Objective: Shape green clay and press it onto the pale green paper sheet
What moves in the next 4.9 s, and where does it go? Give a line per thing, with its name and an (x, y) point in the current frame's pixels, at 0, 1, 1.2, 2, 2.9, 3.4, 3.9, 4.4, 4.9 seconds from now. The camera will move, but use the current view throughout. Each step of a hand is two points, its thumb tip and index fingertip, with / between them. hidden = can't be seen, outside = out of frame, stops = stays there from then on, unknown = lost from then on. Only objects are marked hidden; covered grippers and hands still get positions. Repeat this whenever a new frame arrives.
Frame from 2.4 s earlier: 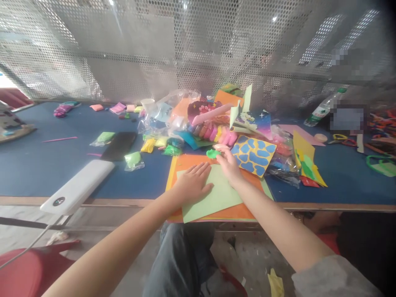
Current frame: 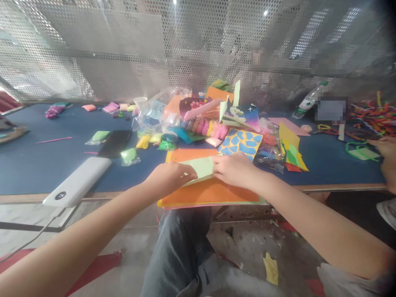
pale green paper sheet: (201, 169) (199, 166) (197, 160) (200, 173) stops
green clay lump: hidden hidden hidden hidden (196, 159) (188, 181) (185, 178) (182, 171) (181, 162)
left hand: (195, 176)/(194, 179) (183, 140)/(180, 143) (177, 124)/(175, 127) (186, 197)/(188, 190) (194, 162)/(196, 155) (185, 184)/(188, 178) (184, 183)/(187, 176) (179, 176)/(185, 170) (189, 163)/(188, 167)
right hand: (217, 170)/(220, 178) (221, 179)/(214, 175) (216, 181)/(207, 179) (223, 163)/(220, 174) (198, 165)/(197, 153) (199, 167)/(195, 165) (198, 169)/(194, 170) (193, 178)/(190, 173) (187, 169)/(186, 167)

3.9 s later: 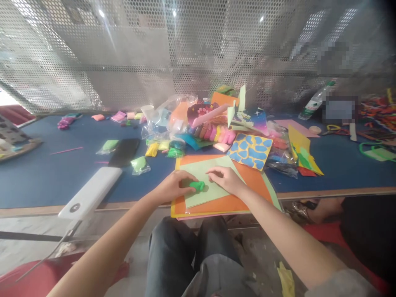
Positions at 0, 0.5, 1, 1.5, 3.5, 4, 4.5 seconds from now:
green clay lump: (197, 186) (194, 178) (193, 170) (166, 162) hidden hidden (200, 150)
small green clay ball: hidden hidden hidden (242, 152) (196, 181) (194, 177) (192, 186)
left hand: (197, 190)/(198, 183) (191, 183)/(196, 177) (202, 170)/(200, 174) (177, 159)/(174, 165) (185, 154)/(198, 140) (175, 152)/(188, 143) (189, 176)/(193, 174)
right hand: (210, 175)/(206, 176) (206, 185)/(202, 180) (199, 177)/(198, 174) (240, 152)/(238, 152) (196, 205)/(192, 170) (197, 181)/(186, 173) (192, 189)/(190, 186)

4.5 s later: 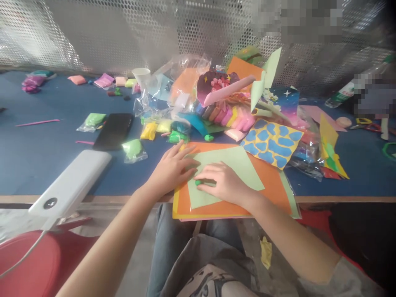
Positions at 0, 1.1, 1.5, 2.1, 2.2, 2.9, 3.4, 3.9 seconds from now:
green clay lump: (209, 138) (209, 135) (203, 154) hidden hidden hidden hidden hidden
left hand: (194, 170)/(198, 166) (195, 173)/(200, 170) (198, 162)/(202, 150) (175, 141)/(176, 139) (183, 141)/(186, 136) (196, 142)/(204, 133) (201, 139)/(202, 136) (202, 140)/(203, 141)
right hand: (197, 186)/(195, 183) (208, 139)/(212, 136) (201, 155)/(204, 151) (248, 142)/(247, 141) (247, 144)/(243, 139) (228, 146)/(219, 143) (209, 138)/(209, 136) (239, 123)/(237, 134)

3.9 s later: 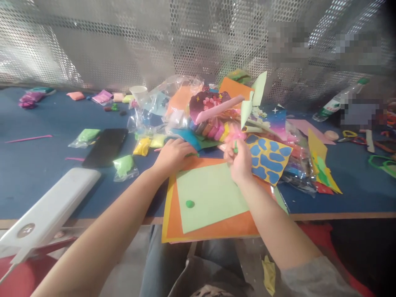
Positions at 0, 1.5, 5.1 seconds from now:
left hand: (197, 156)/(198, 156) (161, 134)/(187, 126) (189, 135)/(198, 120)
right hand: (231, 140)/(230, 150) (174, 180)/(174, 146) (140, 177)/(126, 154)

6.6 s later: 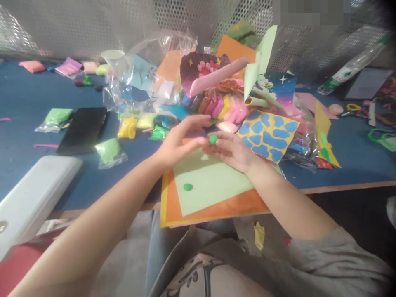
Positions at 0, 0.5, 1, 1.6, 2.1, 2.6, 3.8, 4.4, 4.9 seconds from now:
green clay lump: hidden hidden hidden hidden hidden (196, 126) (177, 119) (186, 121) (194, 123)
small green clay ball: (213, 139) (199, 187) (195, 188) stops
plastic packet of bright green clay: (160, 133) (160, 133) (160, 133) (164, 136) (173, 130) (188, 143) stops
left hand: (212, 146)/(214, 127) (206, 149)/(209, 154) (199, 127)/(203, 138) (142, 93)/(157, 109) (166, 104)/(174, 111) (197, 132)/(194, 127) (184, 117)/(187, 120) (181, 113)/(186, 107) (195, 127)/(201, 113)
right hand: (214, 143)/(208, 139) (201, 192)/(199, 188) (204, 173)/(198, 169) (176, 145)/(176, 141) (182, 135)/(182, 132) (197, 128)/(193, 122) (207, 134)/(203, 134) (178, 150)/(181, 154) (192, 125)/(198, 128)

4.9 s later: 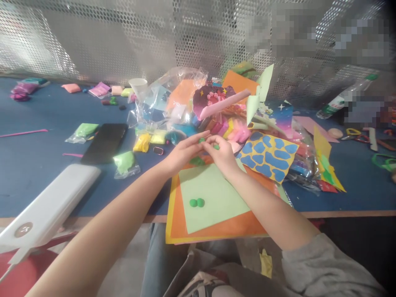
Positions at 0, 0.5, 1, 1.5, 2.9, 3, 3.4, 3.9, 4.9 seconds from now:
green clay lump: (202, 141) (194, 139) (188, 139) (182, 139) (180, 144) (179, 143) (179, 144) (185, 145) hidden
small green clay ball: (217, 147) (227, 143) (213, 145) hidden hidden hidden (184, 164) (193, 160) (202, 186)
left hand: (203, 145)/(209, 133) (204, 140)/(202, 144) (193, 139)/(192, 137) (166, 128)/(180, 130) (157, 131)/(173, 138) (157, 131)/(173, 138) (157, 131)/(173, 139) (167, 131)/(180, 139) unknown
right hand: (201, 142)/(205, 146) (232, 124)/(225, 141) (212, 138)/(208, 140) (190, 168)/(174, 156) (181, 193)/(169, 159) (181, 192)/(171, 154) (188, 167)/(178, 163) (190, 163)/(188, 161) (204, 188)/(198, 187)

